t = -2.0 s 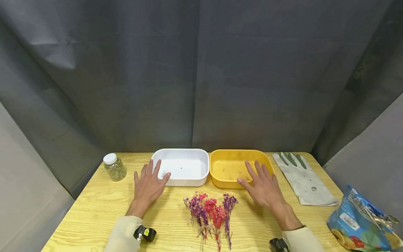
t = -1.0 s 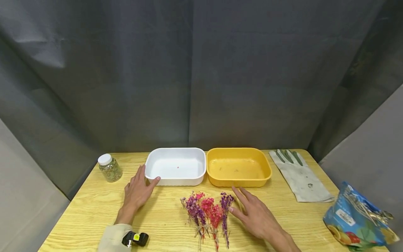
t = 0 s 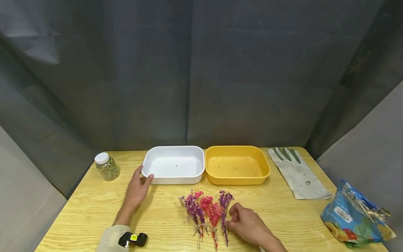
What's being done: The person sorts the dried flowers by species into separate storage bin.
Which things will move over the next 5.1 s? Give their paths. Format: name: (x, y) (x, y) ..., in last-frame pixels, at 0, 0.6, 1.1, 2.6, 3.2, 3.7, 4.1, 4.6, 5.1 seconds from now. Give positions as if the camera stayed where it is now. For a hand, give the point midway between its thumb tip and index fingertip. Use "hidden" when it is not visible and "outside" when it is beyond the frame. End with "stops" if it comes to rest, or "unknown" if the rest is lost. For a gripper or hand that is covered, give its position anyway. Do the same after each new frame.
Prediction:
purple dried flower sprig: (224, 209) (223, 208) (226, 202) (225, 181) (217, 162) (207, 155) (199, 152) (192, 149) (187, 158)
right hand: (231, 216) (228, 215) (233, 212) (229, 193) (222, 171) (213, 164) (206, 161) (200, 157) (199, 157)

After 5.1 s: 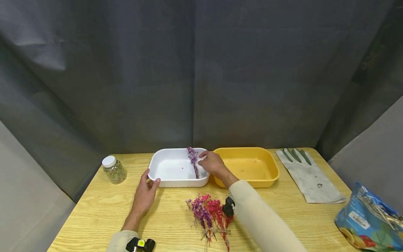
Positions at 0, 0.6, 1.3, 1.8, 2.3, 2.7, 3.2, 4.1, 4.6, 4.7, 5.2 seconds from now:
small dark purple dried flower sprig: (207, 218) (207, 218) (207, 218) (207, 218) (207, 218) (207, 218) (207, 218) (209, 216) (211, 212) stops
right hand: (205, 159) (209, 163) (216, 178) (220, 188) (224, 200) (220, 210) (216, 218) (215, 220) (216, 215) stops

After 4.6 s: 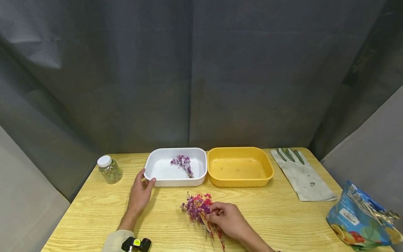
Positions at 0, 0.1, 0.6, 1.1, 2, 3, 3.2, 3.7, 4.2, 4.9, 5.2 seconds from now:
small dark purple dried flower sprig: (207, 211) (207, 209) (207, 209) (206, 213) (210, 217) (212, 202) (213, 198) (211, 182) (206, 167) (199, 160) (199, 159)
right hand: (212, 214) (213, 212) (214, 212) (212, 214) (214, 218) (217, 206) (218, 202) (216, 185) (211, 169) (206, 161) (206, 159)

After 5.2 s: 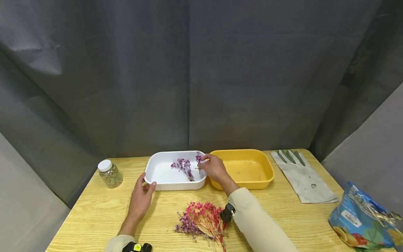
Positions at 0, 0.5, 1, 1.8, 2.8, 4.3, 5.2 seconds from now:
small dark purple dried flower sprig: (199, 162) (192, 170) stops
bushy purple dried flower sprig: (188, 225) (188, 225) (188, 225) (188, 225) (188, 225) (190, 223) (194, 218)
right hand: (206, 162) (208, 163) (210, 175) (209, 197) (205, 220) (208, 229) (209, 225)

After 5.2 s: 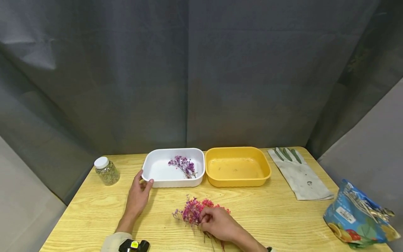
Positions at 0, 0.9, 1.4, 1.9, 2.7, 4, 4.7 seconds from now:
bushy purple dried flower sprig: (191, 215) (198, 207) (194, 209) (194, 212) (192, 214) (199, 196) (193, 165)
right hand: (206, 222) (210, 217) (205, 216) (206, 221) (206, 218) (210, 203) (205, 172)

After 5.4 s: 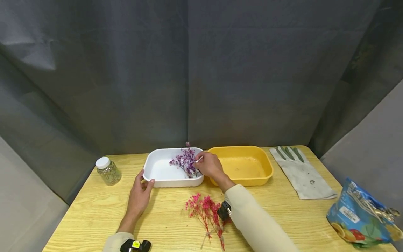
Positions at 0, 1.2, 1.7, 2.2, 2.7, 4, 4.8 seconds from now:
left hand: (156, 173) (156, 173) (156, 172) (151, 168) (175, 171) (198, 210) (211, 218)
right hand: (201, 162) (215, 169) (229, 185) (237, 184) (244, 180) (271, 169) (271, 169)

